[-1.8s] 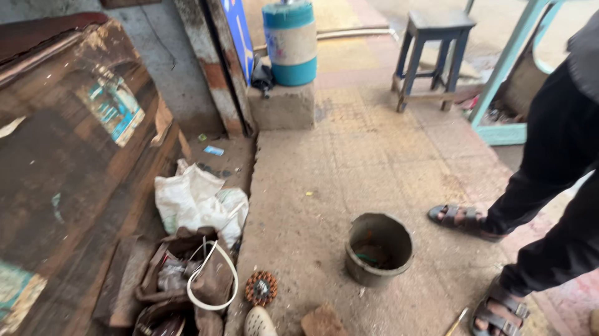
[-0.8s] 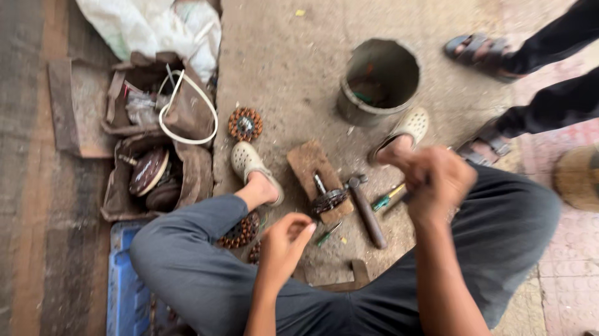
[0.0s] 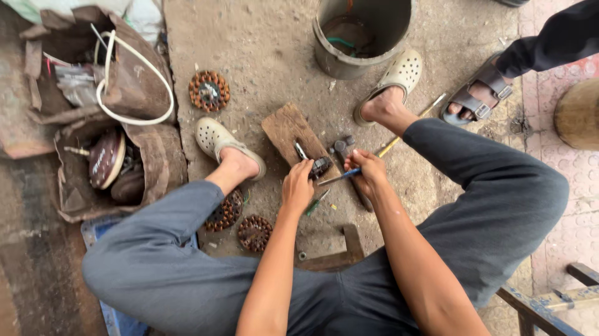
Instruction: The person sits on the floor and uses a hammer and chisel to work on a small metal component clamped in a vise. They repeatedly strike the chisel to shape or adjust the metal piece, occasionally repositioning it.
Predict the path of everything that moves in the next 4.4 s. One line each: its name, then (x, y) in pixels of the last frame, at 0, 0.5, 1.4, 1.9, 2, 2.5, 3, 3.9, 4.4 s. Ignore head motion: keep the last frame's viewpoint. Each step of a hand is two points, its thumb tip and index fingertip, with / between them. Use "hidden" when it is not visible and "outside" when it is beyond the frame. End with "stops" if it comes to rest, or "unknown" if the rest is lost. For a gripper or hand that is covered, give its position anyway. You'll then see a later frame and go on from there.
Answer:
flat chisel with blue handle: (341, 176) (337, 167) (329, 171) (329, 173) (328, 174) (318, 161) hidden hidden (310, 160)
small motor stator with steel shaft: (317, 167) (318, 164) (319, 165) (320, 164) (320, 165) (314, 168) (312, 170) (304, 155) (309, 161)
left hand: (310, 177)/(310, 156) (316, 168)/(323, 167) (305, 181)/(309, 158) (307, 181)/(313, 158) (308, 181)/(313, 158) (311, 178)/(314, 157) (307, 178)/(315, 159) (320, 165)/(312, 175) (319, 162)/(318, 159)
right hand: (351, 141)/(349, 141) (353, 135)/(347, 135) (341, 179)/(333, 169) (340, 180)/(332, 170) (339, 182)/(331, 170) (326, 167)/(315, 163) (314, 164)/(309, 166) (311, 169)/(301, 160) (325, 165)/(302, 150)

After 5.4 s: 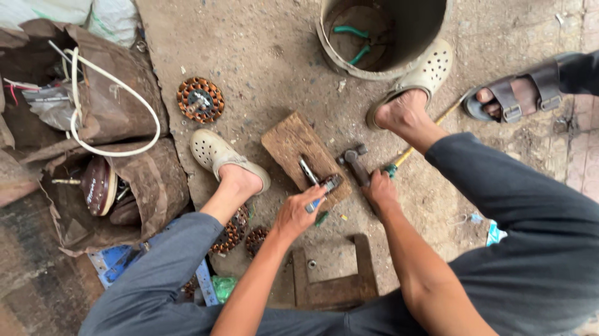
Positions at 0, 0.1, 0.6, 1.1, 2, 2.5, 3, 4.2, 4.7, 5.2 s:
ball-peen hammer with wooden handle: (361, 175) (360, 172) (359, 214) (321, 307) (323, 318) outside outside (338, 306) (311, 308) (304, 328)
small motor stator with steel shaft: (327, 185) (327, 185) (328, 197) (321, 203) stops
right hand: (356, 185)/(371, 169) (355, 187)/(370, 170) (356, 179)/(368, 180) (373, 255)/(384, 241) (386, 271)/(399, 247) (393, 283)/(405, 259) (388, 293)/(399, 263) (394, 274)/(413, 261) (384, 279)/(396, 256) (383, 286)/(397, 263)

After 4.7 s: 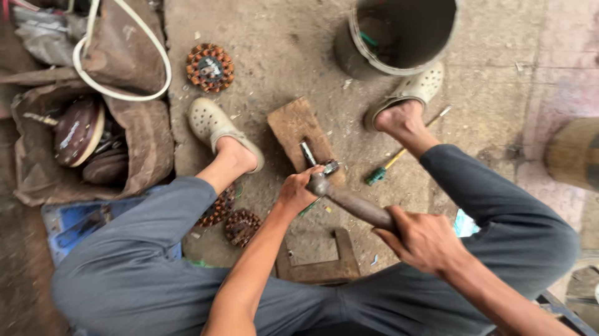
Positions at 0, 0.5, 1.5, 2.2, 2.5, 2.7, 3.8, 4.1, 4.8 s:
ball-peen hammer with wooden handle: (356, 205) (365, 203) (364, 209) (415, 208) (417, 212) (420, 213) (374, 222) (360, 223) (361, 219)
flat chisel with blue handle: hidden hidden hidden (303, 168) (308, 176) (312, 180) hidden hidden hidden
left hand: (318, 183)/(319, 171) (314, 181)/(319, 168) (314, 183)/(321, 165) (317, 170)/(318, 166) (317, 176)/(317, 173) (319, 179)/(319, 175) (322, 181)/(321, 164) (325, 180)/(327, 165) (328, 178)/(329, 162)
right hand: (379, 235)/(390, 216) (385, 232)/(396, 215) (380, 238)/(393, 220) (414, 236)/(413, 245) (414, 236)/(411, 245) (415, 237)/(411, 246) (384, 254)/(390, 237) (374, 248)/(387, 237) (378, 244)/(394, 237)

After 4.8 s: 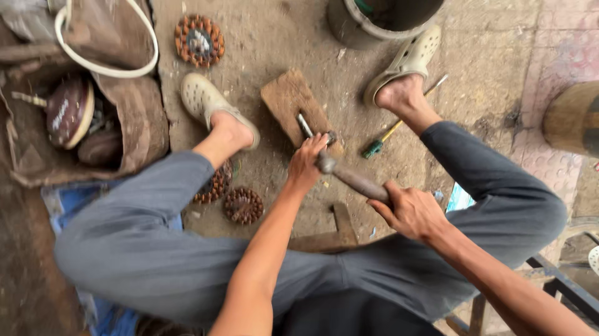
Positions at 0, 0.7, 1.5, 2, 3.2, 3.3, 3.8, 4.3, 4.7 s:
ball-peen hammer with wooden handle: (358, 183) (360, 184) (386, 166) (399, 172) (391, 172) (390, 172) (355, 178) (376, 186) (384, 170)
flat chisel with blue handle: hidden hidden (322, 151) (300, 139) (308, 153) (309, 153) (313, 153) (316, 154) (323, 144)
left hand: (324, 147)/(325, 131) (323, 158)/(326, 132) (325, 147)/(321, 133) (312, 143)/(309, 139) (314, 155)/(316, 149) (314, 156)/(317, 149) (309, 153)/(313, 145) (312, 156)/(326, 139) (317, 150)/(320, 141)
right hand: (375, 205)/(392, 198) (378, 209)/(393, 199) (394, 195)/(401, 205) (400, 188)/(400, 204) (393, 190)/(393, 204) (390, 192)/(392, 203) (369, 206)/(382, 194) (371, 207)/(383, 196) (391, 209)/(400, 196)

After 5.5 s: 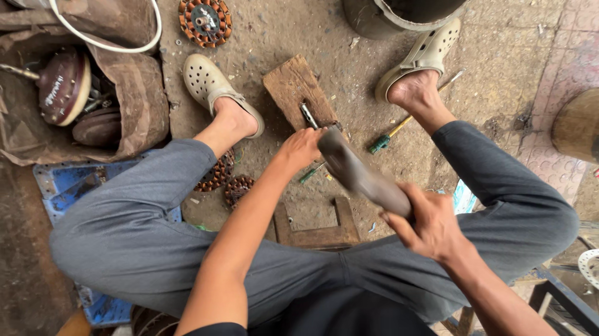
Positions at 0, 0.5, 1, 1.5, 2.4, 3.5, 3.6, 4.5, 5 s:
ball-peen hammer with wooden handle: (372, 185) (359, 176) (399, 153) (389, 156) (385, 159) (371, 125) stops
flat chisel with blue handle: hidden hidden (321, 131) (300, 126) (315, 136) (262, 116) (301, 132) (368, 175) (360, 168)
left hand: (322, 141)/(325, 129) (327, 146)/(327, 132) (326, 133)/(319, 130) (308, 119)/(309, 117) (325, 141)/(323, 135) (282, 121)/(281, 123) (305, 141)/(301, 143) (312, 149)/(313, 129) (307, 146)/(314, 136)
right hand: (384, 215)/(390, 190) (375, 207)/(387, 195) (395, 165)/(402, 176) (386, 172)/(392, 184) (386, 175)/(397, 182) (371, 148)/(380, 130) (364, 161)/(362, 144) (372, 182)/(370, 171) (368, 178)/(364, 164)

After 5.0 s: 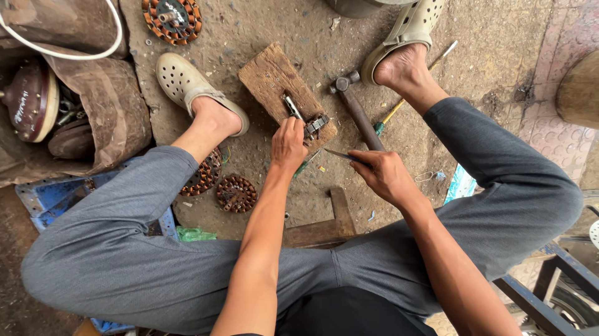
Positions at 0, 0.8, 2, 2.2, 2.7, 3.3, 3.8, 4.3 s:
flat chisel with blue handle: (346, 156) (343, 155) (320, 142) (320, 144) (316, 146) (323, 146) (319, 148) (316, 132)
left hand: (294, 136)/(300, 125) (296, 131)/(302, 126) (293, 136)/(298, 119) (294, 134)/(301, 116) (298, 128)/(303, 118) (300, 128)/(303, 117) (301, 132)/(304, 121) (309, 136)/(305, 117)
right hand: (355, 165)/(350, 151) (348, 163)/(345, 151) (332, 158)/(324, 148) (334, 163)/(323, 151) (334, 160)/(319, 148) (340, 164)/(321, 145) (331, 165)/(316, 146) (328, 138)/(323, 134)

